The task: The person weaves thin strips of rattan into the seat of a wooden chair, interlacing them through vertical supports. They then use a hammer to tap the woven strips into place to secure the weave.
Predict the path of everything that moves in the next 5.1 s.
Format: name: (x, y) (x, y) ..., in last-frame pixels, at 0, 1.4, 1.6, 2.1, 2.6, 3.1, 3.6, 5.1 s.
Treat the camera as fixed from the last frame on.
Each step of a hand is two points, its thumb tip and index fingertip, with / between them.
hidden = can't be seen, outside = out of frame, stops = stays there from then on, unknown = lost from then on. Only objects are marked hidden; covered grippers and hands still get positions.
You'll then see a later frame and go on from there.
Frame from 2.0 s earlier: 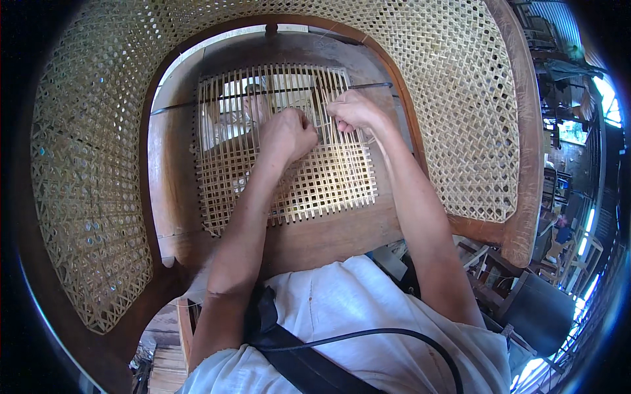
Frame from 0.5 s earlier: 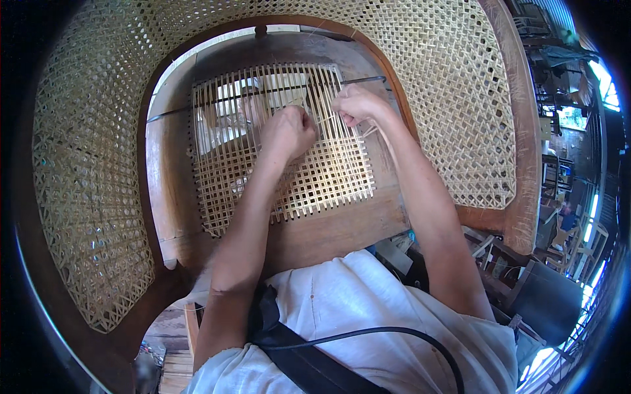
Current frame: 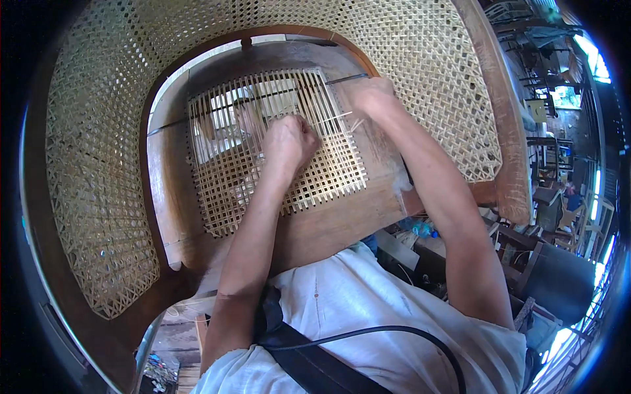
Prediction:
left hand: (304, 131)/(302, 130) (314, 116)/(308, 118) (316, 116)/(311, 119) (321, 115)/(316, 118) (321, 117)/(314, 119) (322, 116)/(319, 116) (330, 114)/(319, 114) (287, 131)/(278, 121)
right hand: (356, 101)/(355, 102) (323, 108)/(331, 112) (326, 106)/(334, 110) (333, 104)/(341, 109) (328, 102)/(335, 97) (336, 101)/(341, 100) (346, 105)/(348, 106) (367, 126)/(365, 121)

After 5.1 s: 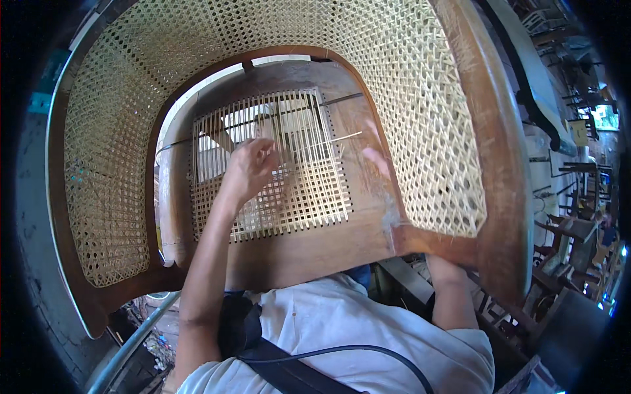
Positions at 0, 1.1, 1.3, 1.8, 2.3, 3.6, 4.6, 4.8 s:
thin rattan strip: (317, 145) (315, 156) (324, 153) (325, 156) (306, 155) (292, 161) (297, 161) (297, 162)
left hand: (276, 156)/(272, 145) (310, 194)/(293, 160) (325, 191)/(311, 155) (325, 193)/(316, 161) (275, 191)/(273, 161) (237, 167)/(251, 171) (254, 162)/(268, 170) (255, 160)/(269, 169)
right hand: (365, 152)/(365, 146) (356, 153)/(364, 158) (357, 150)/(364, 154) (359, 157)/(366, 158) stops

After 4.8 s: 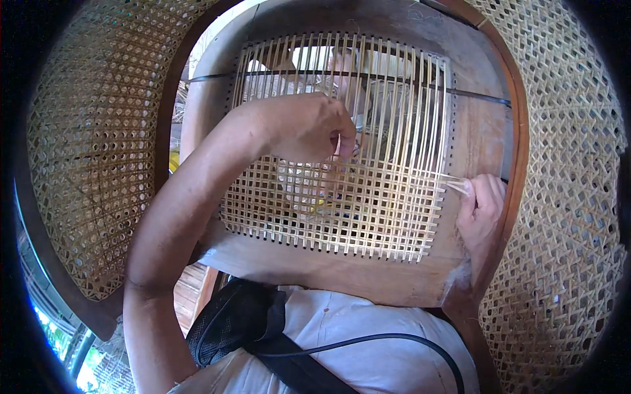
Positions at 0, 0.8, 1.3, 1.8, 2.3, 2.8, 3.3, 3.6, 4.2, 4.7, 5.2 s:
wooden armchair with woven rattan: (338, 114) (338, 114) (338, 114) (338, 114) (338, 114) (338, 114) (337, 112) (325, 132) (319, 120) (354, 88) (358, 76)
thin rattan strip: (389, 166) (408, 169) (426, 172) (388, 167) (377, 164) (380, 165) (393, 170) hidden hidden hidden hidden
left hand: (324, 134)/(341, 149) (364, 153)/(380, 155) (412, 167)/(406, 164) (367, 256)/(357, 251) (328, 193)/(313, 147) (325, 194)/(310, 150) (288, 287)/(279, 231) (275, 277)/(253, 242) (260, 270)/(233, 222) (225, 229)/(213, 176) (225, 201)/(210, 156)
right hand: (466, 179)/(471, 191) (466, 179)/(471, 193) (464, 184)/(470, 196) (467, 181)/(472, 191) (472, 181)/(474, 190) (471, 181)/(475, 192) (507, 212)/(513, 200) (525, 290)/(537, 261) (566, 255)/(577, 215) (594, 210)/(582, 176) (595, 159)/(578, 147)

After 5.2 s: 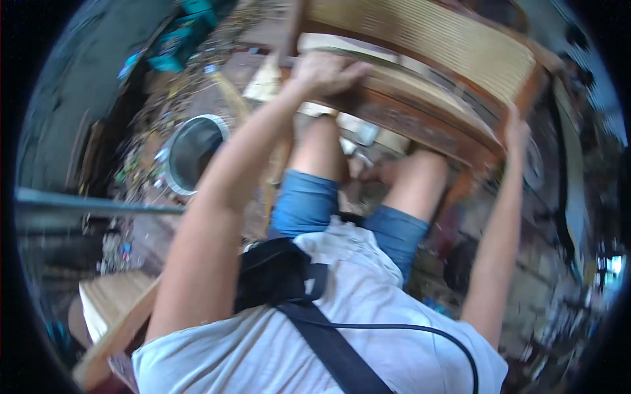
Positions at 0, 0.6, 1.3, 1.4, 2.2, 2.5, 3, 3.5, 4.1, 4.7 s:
wooden armchair with woven rattan: (409, 84) (414, 83) (444, 99) (447, 98) (456, 119) (457, 113) (418, 101) (406, 77) (400, 69) (407, 72)
blue sponge: hidden hidden (225, 145) (223, 148) (217, 158) (215, 159) (212, 160) (209, 162) (150, 130) (472, 102)
left hand: (371, 70)/(341, 72) (221, 73)/(239, 87) (231, 146)/(221, 150) (225, 145)/(221, 152) (227, 154)/(225, 158) (234, 155)/(233, 159) (235, 153)/(236, 155) (202, 152)/(208, 159) (163, 115)/(156, 120) (466, 109)/(464, 89)
right hand: (512, 104)/(511, 122) (522, 121)/(522, 130) (546, 155)/(542, 159) (550, 164)/(549, 167) (550, 170)/(551, 175) (552, 170)/(553, 170) (537, 154)/(536, 157) (518, 125)/(517, 129) (511, 114)/(511, 123) (506, 115)/(505, 123)

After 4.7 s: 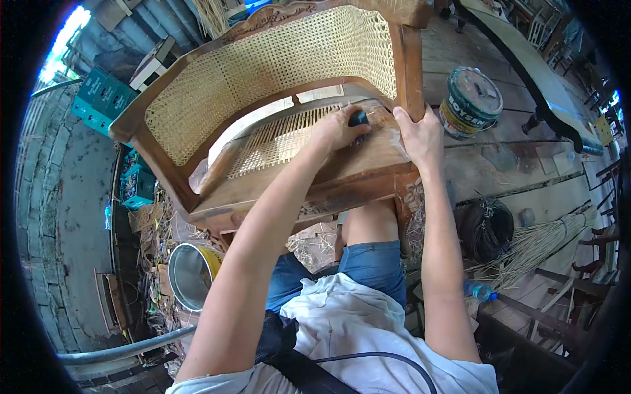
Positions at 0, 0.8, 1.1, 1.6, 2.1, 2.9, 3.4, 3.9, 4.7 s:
wooden armchair with woven rattan: (296, 130) (298, 126) (296, 127) (289, 132) (296, 129) (311, 129) (305, 133) (314, 132) (263, 140)
blue sponge: (359, 122) (362, 114) (243, 146) (364, 129) (326, 139) (269, 156) (166, 257) hidden hidden
left hand: (365, 127)/(355, 105) (353, 119)/(351, 110) (249, 136)/(237, 133) (354, 138)/(343, 128) (256, 133)/(245, 131) (261, 163)/(253, 156) (173, 256)/(168, 251) (119, 143)/(120, 131) (120, 173)/(121, 155)
right hand: (399, 108)/(410, 111) (407, 112)/(416, 112) (405, 114)/(415, 116) (411, 110)/(417, 107) (414, 115)/(421, 113) (428, 113)/(436, 112) (415, 119)/(412, 108) (413, 136)/(416, 141) (442, 146)/(451, 135)

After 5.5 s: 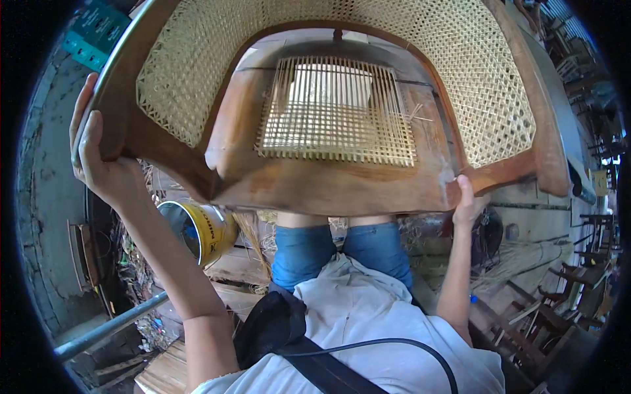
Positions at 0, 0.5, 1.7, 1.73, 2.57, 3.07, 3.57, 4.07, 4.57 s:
wooden armchair with woven rattan: (333, 98) (334, 101) (415, 138) (414, 139) (347, 86) stops
left hand: (89, 123)/(93, 89) (231, 107)/(251, 77) (500, 238)/(497, 211) (502, 237)/(497, 210) (361, 144)/(372, 161) (365, 152)/(370, 161) (347, 159)/(361, 169) (323, 153)/(354, 166) (352, 239)/(385, 227)
right hand: (463, 175)/(466, 168) (447, 207)/(466, 197) (438, 381)/(436, 385) (437, 381)/(435, 385) (433, 380)/(432, 385) (434, 380)/(436, 383) (439, 374)/(437, 378) (465, 371)/(462, 373) (514, 288)/(520, 286)

